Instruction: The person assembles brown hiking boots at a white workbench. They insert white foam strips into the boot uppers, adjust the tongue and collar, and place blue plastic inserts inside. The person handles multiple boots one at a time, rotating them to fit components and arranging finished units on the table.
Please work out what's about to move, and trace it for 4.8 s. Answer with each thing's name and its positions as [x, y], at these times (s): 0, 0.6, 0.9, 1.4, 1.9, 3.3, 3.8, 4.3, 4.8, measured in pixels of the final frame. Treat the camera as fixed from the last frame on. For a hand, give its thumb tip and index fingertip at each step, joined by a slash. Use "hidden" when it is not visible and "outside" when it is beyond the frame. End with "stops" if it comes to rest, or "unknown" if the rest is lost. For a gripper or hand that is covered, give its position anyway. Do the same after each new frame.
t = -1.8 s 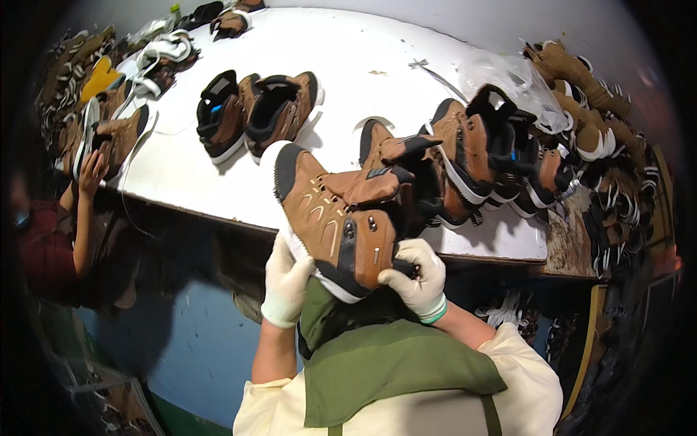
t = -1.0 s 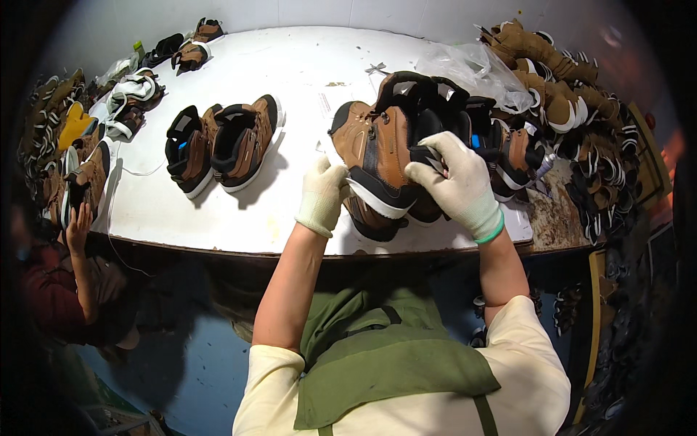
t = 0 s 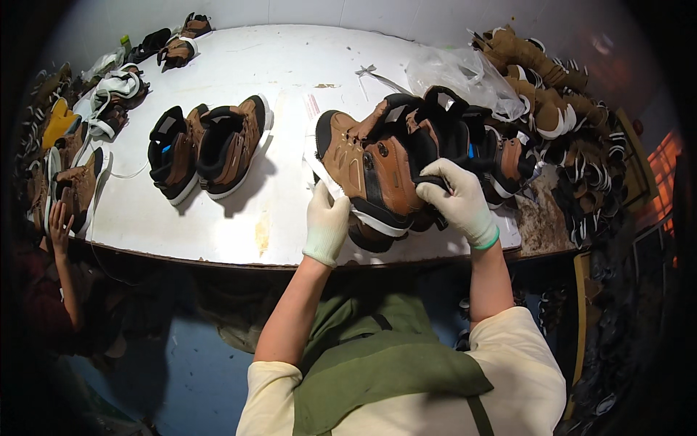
brown hiking boot with white sole: [368, 169] [373, 164] [370, 164] [364, 160] [354, 169] [375, 163] [359, 170] [366, 172] [350, 180]
left hand: [344, 196]/[345, 185] [347, 175]/[353, 180] [338, 175]/[347, 166] [387, 225]/[347, 192] [373, 216]/[341, 194] [342, 163]/[341, 166] [327, 170]/[317, 154] [337, 164]/[339, 155] [322, 184]/[326, 177]
right hand: [419, 189]/[425, 180] [417, 191]/[419, 184] [412, 187]/[414, 178] [393, 188]/[402, 174] [381, 222]/[389, 207] [408, 147]/[403, 131] [384, 178]/[393, 151] [395, 176]/[402, 156] [375, 194]/[384, 176]

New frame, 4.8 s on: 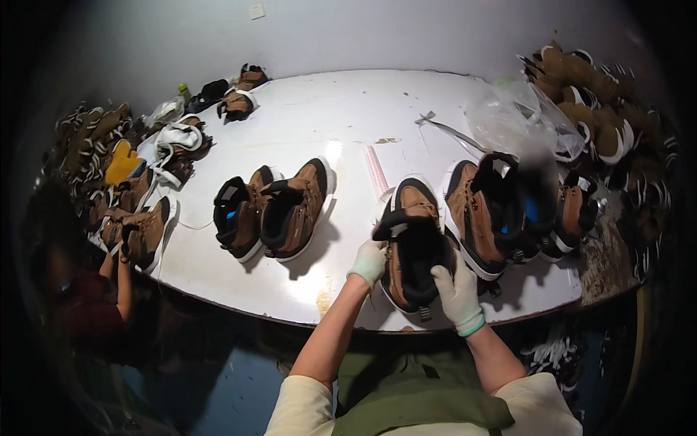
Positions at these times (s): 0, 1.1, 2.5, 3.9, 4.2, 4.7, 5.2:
brown hiking boot with white sole: [414, 245] [407, 240] [397, 248] stops
left hand: [389, 244]/[393, 237] [370, 246]/[362, 227] [396, 300]/[379, 284] [398, 301]/[377, 293] [403, 304]/[382, 294] stops
right hand: [433, 268]/[445, 246] [427, 268]/[441, 246] [438, 281]/[434, 276] [445, 265]/[447, 276] stops

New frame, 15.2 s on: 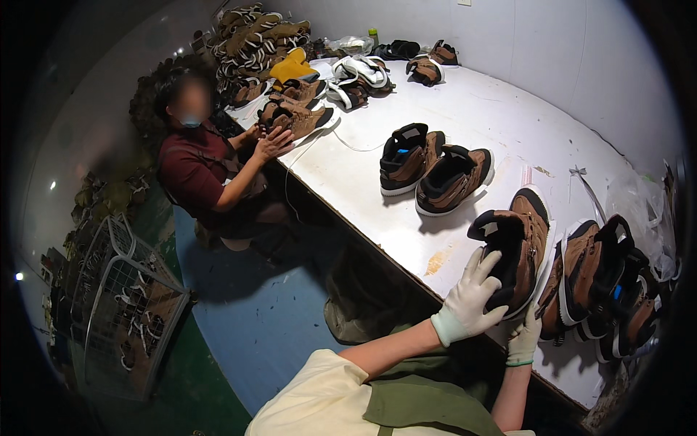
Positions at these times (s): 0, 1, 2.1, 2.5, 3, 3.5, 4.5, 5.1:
brown hiking boot with white sole: [514, 251] [508, 252] [541, 248] [548, 244] [540, 247] stops
brown hiking boot with blue insert: [616, 294] [616, 294] [616, 294] [616, 294] [616, 294] [616, 294] [623, 280] [622, 285]
left hand: [500, 308]/[495, 287] [493, 307]/[491, 286] [518, 302]/[523, 256] [532, 299]/[549, 263] [498, 309]/[502, 260] [436, 268]/[441, 249] [497, 264]/[485, 227] [494, 265]/[492, 233]
right hand: [531, 303]/[529, 308] [523, 303]/[521, 310] [599, 270]/[605, 268] [589, 279]/[593, 279] [535, 312]/[538, 302] [503, 317]/[513, 304] [595, 325]/[608, 314] [590, 332]/[602, 326]

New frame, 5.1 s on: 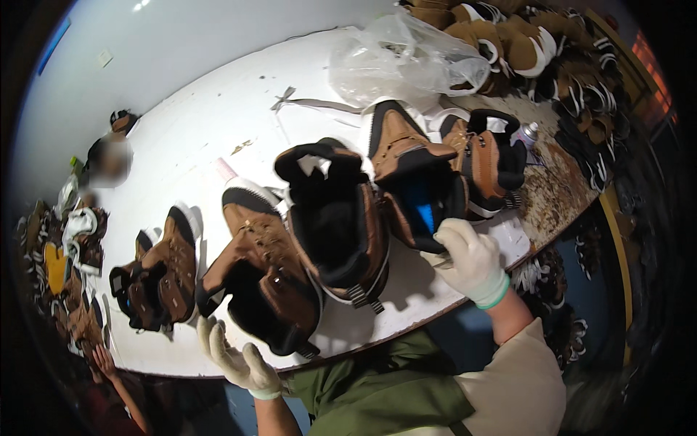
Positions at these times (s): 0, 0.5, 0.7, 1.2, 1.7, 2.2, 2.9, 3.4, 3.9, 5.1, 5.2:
brown hiking boot with blue insert: [414, 177] [413, 178] [422, 172] [427, 175] [416, 181] [416, 182] [408, 173] [406, 164] [416, 155] [480, 251] [481, 248]
left hand: [243, 344]/[211, 325] [290, 349]/[271, 333] [303, 365]/[290, 357] [278, 381]/[270, 379] [302, 358]/[278, 340] [301, 333]/[276, 306] [417, 227]/[409, 212] [427, 193]/[412, 160] [430, 202]/[420, 182] [471, 301]/[490, 272] [472, 303]/[491, 277]
right hand: [427, 254]/[436, 237] [439, 228]/[426, 205] [433, 230]/[431, 201] [431, 229]/[438, 210] [427, 238]/[431, 212] [419, 258]/[425, 237] [438, 219]/[458, 193] [452, 211]/[446, 200] [462, 197]/[447, 191] [543, 277]/[530, 288] [540, 272]/[529, 285]

